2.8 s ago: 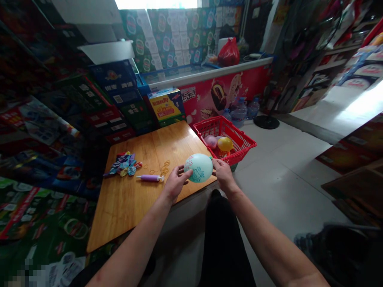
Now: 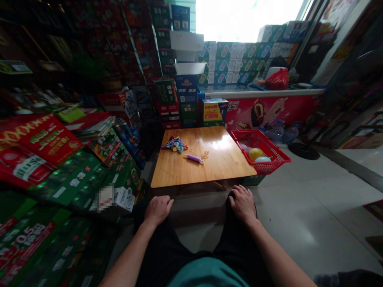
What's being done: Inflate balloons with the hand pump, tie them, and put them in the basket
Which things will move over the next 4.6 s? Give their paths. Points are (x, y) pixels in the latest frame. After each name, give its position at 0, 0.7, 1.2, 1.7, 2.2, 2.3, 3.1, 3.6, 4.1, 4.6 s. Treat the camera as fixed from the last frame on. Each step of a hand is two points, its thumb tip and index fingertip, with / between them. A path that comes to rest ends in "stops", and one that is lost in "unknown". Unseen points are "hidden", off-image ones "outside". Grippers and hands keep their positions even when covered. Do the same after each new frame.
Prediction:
purple hand pump: (194, 159) (194, 159) (193, 157) (199, 152) (207, 149) (208, 149) (205, 151) (200, 150) (195, 153) (192, 159)
blue patterned balloon: hidden (180, 149) (180, 149) (179, 146) (193, 152) (193, 153) (190, 156) (190, 154) (181, 153) (177, 152)
left hand: (172, 200)/(169, 206) (180, 161)/(180, 163) (187, 153)/(185, 148) (184, 148)/(183, 145) (190, 148)/(188, 149) (190, 149)/(189, 150) (186, 151)/(184, 153) (192, 153)/(195, 158) (182, 148)/(182, 149) (178, 149)/(178, 150)
right hand: (232, 197)/(231, 192) (213, 169)/(212, 169) (196, 155)/(195, 154) (200, 150)/(200, 150) (199, 148)/(199, 149) (199, 150)/(200, 150) (199, 153)/(201, 152) (193, 151)/(195, 152) (191, 154)/(194, 154) (193, 157)/(193, 157)

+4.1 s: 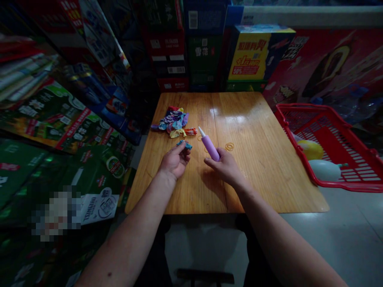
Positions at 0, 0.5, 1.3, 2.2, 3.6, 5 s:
purple hand pump: (211, 148) (204, 158) (203, 159) (205, 159) (202, 159) (201, 150)
blue patterned balloon: (185, 145) (177, 142) (181, 144) (187, 146) (185, 144) (181, 144)
left hand: (187, 142)/(186, 143) (179, 141)/(178, 142) (189, 145)/(185, 145) (195, 150)/(194, 150) (192, 153)/(192, 150) (189, 145)/(191, 141)
right hand: (205, 158)/(210, 157) (207, 165)/(207, 164) (207, 166)/(207, 164) (207, 166)/(208, 167) (209, 166)/(208, 171) (212, 158)/(212, 153)

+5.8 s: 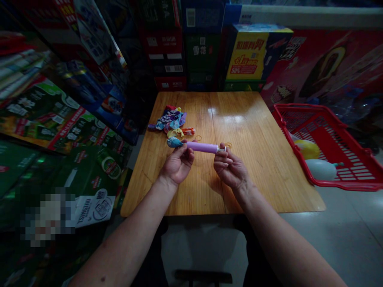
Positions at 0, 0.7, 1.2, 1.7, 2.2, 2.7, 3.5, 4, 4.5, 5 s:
purple hand pump: (202, 147) (194, 145) (200, 148) (200, 150) (186, 141) (197, 146) (190, 141) (196, 147) (197, 150) (199, 151)
blue patterned balloon: (174, 143) (167, 144) (163, 140) (162, 143) (148, 136) (160, 141) (150, 136) (156, 141) (158, 141) (162, 146)
left hand: (186, 146)/(187, 141) (175, 139)/(179, 136) (186, 144)/(189, 139) (181, 143)/(184, 138) (175, 138)/(177, 134) (181, 140)/(183, 137) (175, 138)/(178, 135) (176, 140)/(180, 138) (181, 144)/(185, 142) (184, 146)/(187, 143)
right hand: (223, 149)/(224, 146) (225, 149)/(225, 146) (219, 154)/(219, 150) (222, 151)/(223, 148) (228, 146)/(230, 143) (224, 149)/(224, 145) (228, 148)/(227, 145) (224, 150)/(223, 146) (217, 154)/(216, 150) (219, 153)/(219, 149)

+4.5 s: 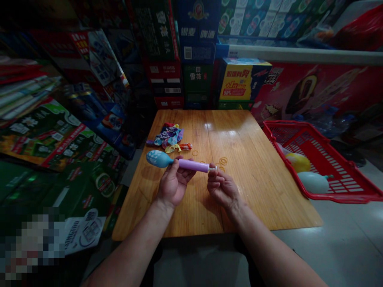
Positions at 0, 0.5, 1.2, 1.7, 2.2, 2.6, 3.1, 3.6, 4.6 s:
purple hand pump: (194, 166) (196, 166) (193, 166) (191, 164) (180, 159) (194, 165) (194, 167) (176, 158) (194, 165)
blue patterned balloon: (157, 159) (161, 162) (157, 160) (156, 159) (143, 157) (160, 160) (156, 160) (139, 155) (160, 157)
left hand: (179, 161)/(183, 158) (181, 163)/(184, 160) (179, 162)/(183, 159) (173, 158)/(177, 155) (168, 156)/(173, 154) (180, 161)/(184, 157) (178, 162)/(180, 160) (165, 155)/(167, 152) (182, 161)/(185, 158)
right hand: (214, 169)/(212, 166) (215, 168)/(215, 165) (212, 169)/(212, 165) (216, 167)/(216, 164) (221, 167)/(223, 162) (213, 169)/(214, 166) (214, 170)/(213, 168) (219, 167)/(220, 164) (214, 169)/(213, 166)

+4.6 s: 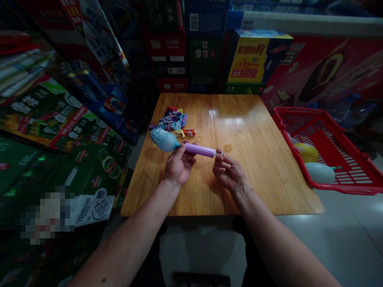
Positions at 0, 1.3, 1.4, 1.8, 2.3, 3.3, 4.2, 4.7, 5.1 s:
purple hand pump: (199, 150) (200, 151) (201, 151) (199, 150) (193, 146) (199, 151) (189, 143) (202, 149) (202, 152)
blue patterned balloon: (164, 140) (164, 141) (164, 141) (163, 138) (153, 141) (163, 141) (147, 135) (164, 137) (164, 144)
left hand: (187, 145)/(189, 143) (187, 147)/(189, 144) (186, 145)/(188, 143) (182, 144)/(185, 142) (176, 142)/(178, 139) (183, 144)/(185, 142) (176, 140)/(179, 136) (183, 143)/(187, 139) (188, 149)/(190, 145)
right hand: (219, 155)/(219, 151) (220, 154)/(219, 151) (222, 153)/(221, 150) (220, 151)/(219, 150) (226, 149)/(226, 147) (222, 152)/(220, 149) (230, 152)/(231, 148) (225, 154)/(226, 151) (222, 154)/(222, 151)

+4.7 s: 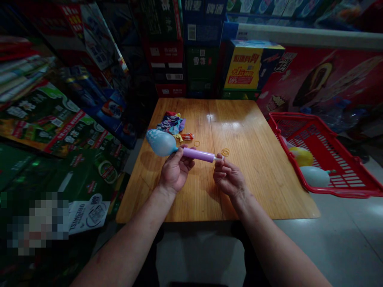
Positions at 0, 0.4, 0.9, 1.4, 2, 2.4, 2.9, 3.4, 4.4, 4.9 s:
purple hand pump: (199, 155) (199, 157) (192, 153) (195, 154) (198, 156) (198, 157) (192, 152) (193, 153) (199, 159) (187, 149)
blue patterned balloon: (161, 143) (161, 150) (151, 147) (154, 148) (157, 147) (160, 146) (149, 144) (154, 143) (162, 144) (145, 141)

